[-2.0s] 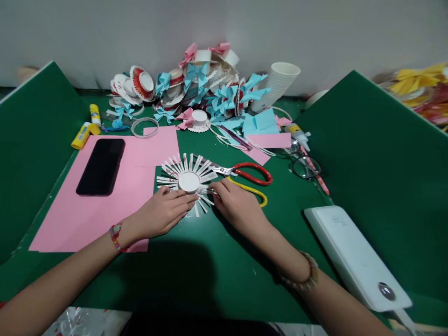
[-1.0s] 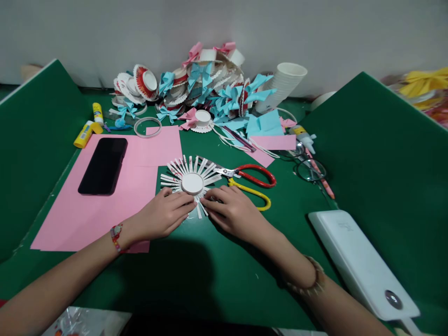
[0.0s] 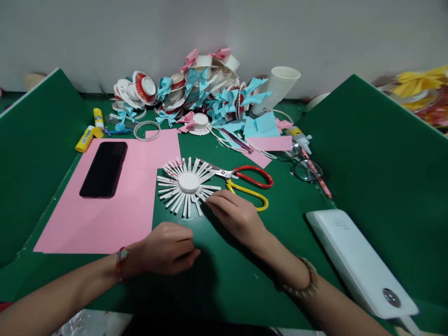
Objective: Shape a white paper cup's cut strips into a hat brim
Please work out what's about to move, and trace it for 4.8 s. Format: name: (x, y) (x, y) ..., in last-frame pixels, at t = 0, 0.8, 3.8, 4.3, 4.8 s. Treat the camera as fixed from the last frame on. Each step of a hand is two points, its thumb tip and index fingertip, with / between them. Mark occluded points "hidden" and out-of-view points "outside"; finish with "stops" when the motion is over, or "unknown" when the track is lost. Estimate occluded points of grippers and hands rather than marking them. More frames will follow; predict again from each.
left hand: (195, 247)/(185, 256) (199, 194)/(198, 191) unknown
right hand: (211, 203)/(205, 204) (216, 204)/(206, 205) (208, 203)/(213, 196) (208, 202)/(211, 196) (209, 206)/(205, 209)

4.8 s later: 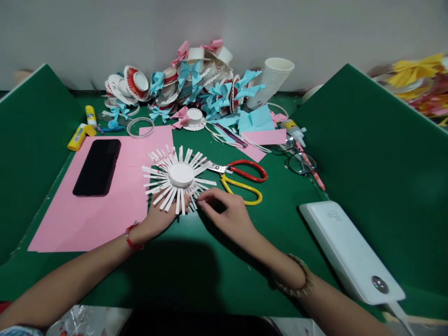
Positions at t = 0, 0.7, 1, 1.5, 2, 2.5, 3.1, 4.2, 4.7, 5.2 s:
white paper cup cut into radial strips: (181, 175) (183, 175) (183, 176) (183, 176) (186, 182) (185, 193) (187, 192) (191, 184) stops
left hand: (188, 194)/(187, 209) (191, 196)/(188, 210) (192, 195)/(188, 211) (191, 194)/(187, 211) (193, 200)/(191, 207) (180, 240)/(184, 247) (187, 221)/(194, 214) (189, 214)/(200, 205) (190, 216)/(198, 209) (192, 219)/(192, 220)
right hand: (202, 202)/(198, 204) (198, 206)/(190, 208) (198, 207)/(192, 207) (201, 202)/(199, 204) (204, 202)/(198, 196) (202, 203)/(188, 201) (202, 207)/(196, 203) (205, 202)/(206, 206) (206, 199)/(206, 203) (211, 197)/(205, 196)

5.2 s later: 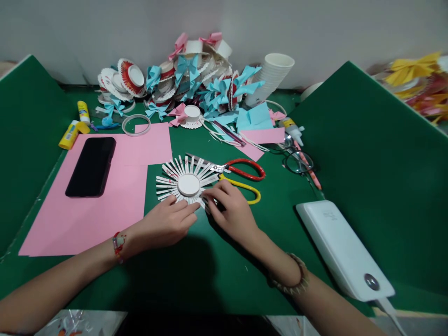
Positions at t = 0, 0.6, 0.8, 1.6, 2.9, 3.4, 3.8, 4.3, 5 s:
white paper cup cut into radial strips: (188, 185) (188, 185) (188, 185) (188, 184) (191, 180) (190, 178) (192, 175) (209, 163) (204, 166)
left hand: (189, 220)/(189, 220) (189, 222)/(190, 220) (188, 221)/(190, 220) (192, 218)/(199, 202) (206, 221)/(207, 217) (199, 198)/(200, 195) (200, 195)/(200, 194) (203, 189)/(203, 188) (201, 187)/(202, 182)
right hand: (208, 197)/(202, 196) (205, 194)/(204, 198) (206, 194)/(204, 198) (207, 194)/(206, 198) (208, 189)/(208, 193) (206, 191)/(206, 195) (205, 190)/(206, 193) (211, 185)/(216, 186) (206, 190)/(219, 174)

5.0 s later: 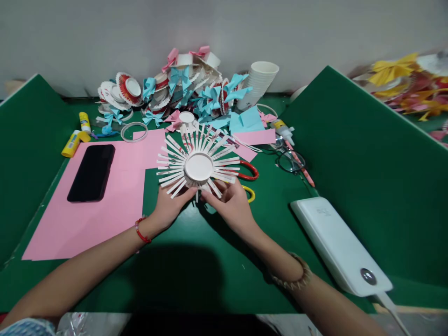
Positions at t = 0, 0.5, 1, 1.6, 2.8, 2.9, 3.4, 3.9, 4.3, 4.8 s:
white paper cup cut into radial strips: (198, 168) (195, 167) (196, 167) (191, 166) (201, 169) (200, 170) (200, 171) (183, 183) stops
left hand: (197, 188)/(197, 183) (196, 187)/(191, 193) (196, 187)/(191, 196) (194, 185)/(188, 192) (197, 193)/(196, 192) (198, 193)/(197, 191) (198, 194)/(194, 203) (184, 220)/(192, 210) (183, 216)/(192, 205) (181, 215)/(192, 205)
right hand: (201, 191)/(212, 175) (202, 192)/(202, 193) (202, 192)/(202, 193) (198, 196)/(194, 191) (207, 189)/(211, 194) (207, 189)/(211, 194) (206, 190)/(214, 190) (200, 196)/(196, 197) stops

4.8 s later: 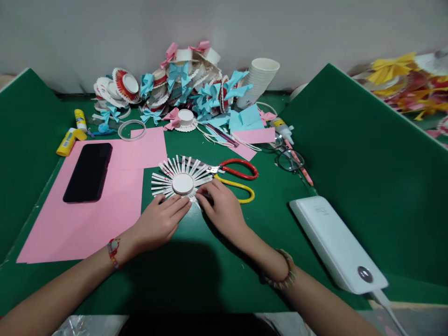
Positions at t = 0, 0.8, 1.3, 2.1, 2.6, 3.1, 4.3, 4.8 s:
white paper cup cut into radial strips: (183, 184) (183, 184) (183, 184) (183, 184) (184, 185) (182, 182) (205, 157) (199, 159)
left hand: (181, 215)/(192, 205) (179, 216)/(192, 205) (178, 218)/(190, 209) (179, 216)/(193, 205) (182, 217)/(193, 208) (183, 228)/(195, 228) (211, 189)/(206, 181) (206, 184)/(199, 181)
right hand: (199, 194)/(198, 197) (195, 204)/(192, 207) (199, 195)/(198, 200) (201, 193)/(200, 197) (202, 200)/(203, 197) (204, 190)/(208, 195) (219, 177)/(224, 177) (219, 179)/(220, 174)

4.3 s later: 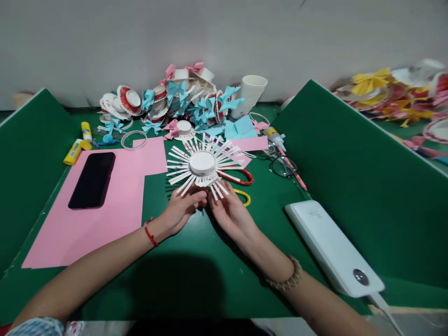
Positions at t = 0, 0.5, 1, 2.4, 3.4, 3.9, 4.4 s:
white paper cup cut into radial strips: (202, 164) (197, 167) (220, 172) (200, 169) (194, 170) (192, 171) (201, 175)
left hand: (208, 194)/(204, 187) (204, 189)/(197, 187) (204, 193)/(203, 192) (200, 188)/(192, 193) (200, 189)/(193, 191) (197, 189)/(194, 194) (198, 193)/(199, 192)
right hand: (217, 183)/(221, 183) (216, 184)/(217, 180) (210, 187)/(213, 177) (205, 193)/(203, 195) (202, 199)/(196, 200) (205, 195)/(203, 196) (208, 192)/(209, 194)

